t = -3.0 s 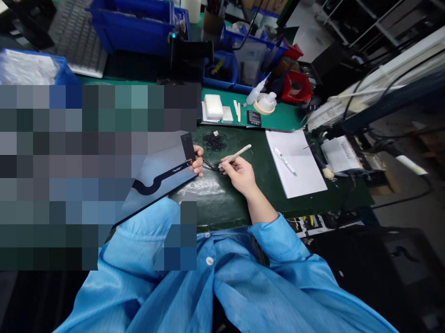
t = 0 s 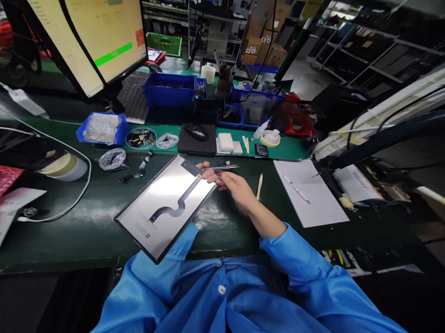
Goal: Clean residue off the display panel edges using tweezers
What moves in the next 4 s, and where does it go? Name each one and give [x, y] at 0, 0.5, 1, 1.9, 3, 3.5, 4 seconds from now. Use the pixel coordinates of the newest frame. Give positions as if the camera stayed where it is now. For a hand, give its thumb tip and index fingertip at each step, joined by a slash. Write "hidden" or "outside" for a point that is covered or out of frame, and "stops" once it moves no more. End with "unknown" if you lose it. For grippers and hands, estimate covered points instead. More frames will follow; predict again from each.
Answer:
metal tweezers: [222, 168] [235, 184] hidden hidden hidden hidden hidden
right hand: [221, 175]/[216, 175] [230, 176]/[226, 179] [222, 189]/[218, 191] [221, 190]/[223, 195] [223, 193]/[226, 198] [222, 195]/[224, 194] [223, 196]/[228, 196]

